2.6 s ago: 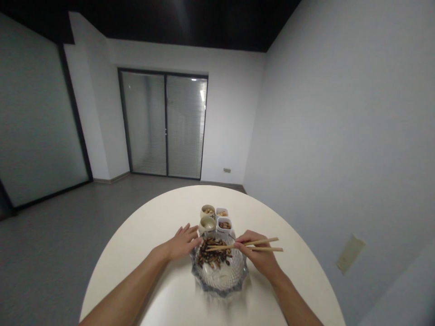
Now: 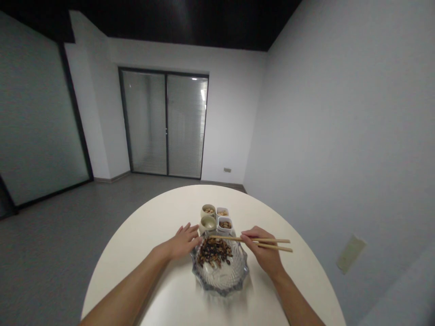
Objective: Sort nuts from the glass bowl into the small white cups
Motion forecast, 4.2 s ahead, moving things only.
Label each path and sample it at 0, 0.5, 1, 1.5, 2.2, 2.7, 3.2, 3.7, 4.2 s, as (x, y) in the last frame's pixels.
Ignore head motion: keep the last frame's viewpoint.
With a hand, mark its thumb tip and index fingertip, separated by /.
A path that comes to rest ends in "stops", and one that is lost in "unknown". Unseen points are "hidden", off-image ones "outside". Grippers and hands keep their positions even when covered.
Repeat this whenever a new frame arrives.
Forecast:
right hand: (242, 235)/(241, 236) (236, 241)/(236, 244) (236, 242)/(236, 244) (239, 239)/(238, 240) (239, 232)/(237, 231) (238, 232)/(237, 232) (239, 231)/(238, 232) (243, 234)/(242, 235) (241, 236)/(239, 236)

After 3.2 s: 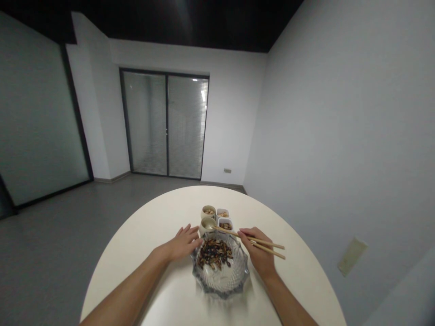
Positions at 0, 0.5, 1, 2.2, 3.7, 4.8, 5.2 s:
pair of wooden chopsticks: (249, 238) (252, 242) (249, 244) (249, 242) (246, 239) (243, 246) (244, 245)
right hand: (240, 232)/(238, 233) (244, 235)/(242, 236) (241, 237)/(239, 237) (240, 237)/(239, 238) (238, 234)/(236, 235) (234, 242)/(235, 243) (236, 241)/(237, 243)

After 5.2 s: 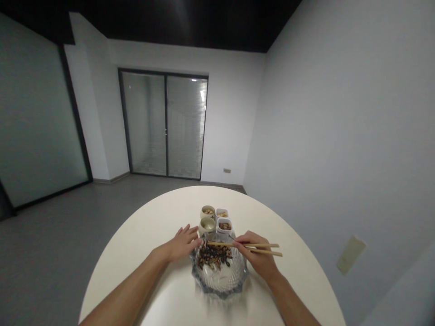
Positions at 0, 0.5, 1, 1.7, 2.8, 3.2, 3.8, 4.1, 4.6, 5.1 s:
pair of wooden chopsticks: (243, 245) (245, 245) (248, 242) (246, 241) (248, 242) (240, 255) (249, 245) (246, 247) (253, 242) (247, 244)
right hand: (235, 242)/(236, 243) (238, 240)/(237, 241) (240, 237)/(239, 237) (238, 236)/(236, 236) (240, 236)/(240, 237) (230, 251)/(231, 253) (245, 239)/(244, 239) (237, 244)/(237, 245) (248, 233)/(246, 235) (239, 239)/(238, 243)

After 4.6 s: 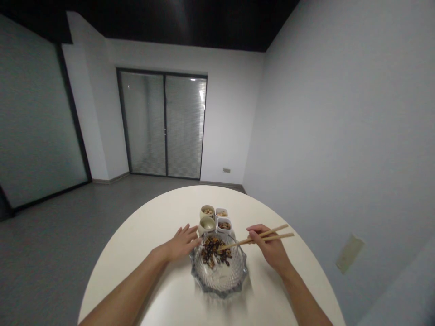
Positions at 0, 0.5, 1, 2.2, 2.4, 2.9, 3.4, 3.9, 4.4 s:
right hand: (250, 231)/(247, 232) (240, 237)/(239, 240) (248, 230)/(245, 232) (246, 232)/(244, 231) (248, 231)/(245, 229) (247, 231)/(245, 230) (249, 231)/(247, 230) (246, 232)/(243, 229) (240, 232)/(236, 228)

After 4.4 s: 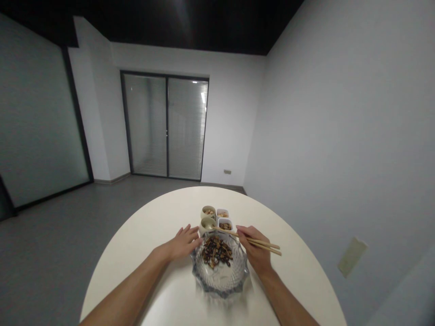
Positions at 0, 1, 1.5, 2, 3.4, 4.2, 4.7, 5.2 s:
pair of wooden chopsticks: (247, 238) (244, 238) (235, 217) (223, 207) (223, 209) (218, 208) (218, 209) (227, 212)
right hand: (239, 233)/(235, 229) (235, 233)/(233, 233) (230, 211)/(230, 216) (215, 206)/(215, 210) (216, 205)/(215, 207) (211, 204)/(211, 205) (213, 205)/(212, 208) (224, 205)/(221, 206)

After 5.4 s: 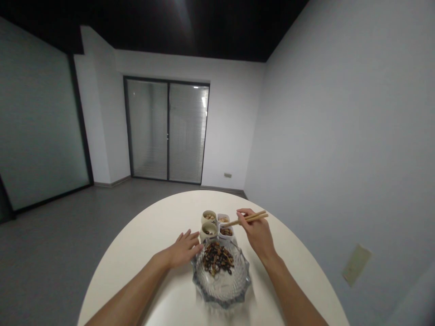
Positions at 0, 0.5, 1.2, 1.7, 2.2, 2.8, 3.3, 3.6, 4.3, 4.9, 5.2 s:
pair of wooden chopsticks: (243, 220) (255, 232) (248, 240) (251, 238) (259, 234) (249, 242) (244, 245) (249, 242) (259, 234) (250, 242) (246, 244)
right hand: (238, 213)/(236, 214) (248, 224)/(247, 228) (243, 232)/(241, 234) (246, 229)/(243, 228) (253, 225)/(251, 222) (244, 234)/(243, 235) (239, 237)/(237, 239) (244, 233)/(242, 233) (252, 226)/(250, 224) (244, 234)/(242, 233) (237, 240)/(236, 240)

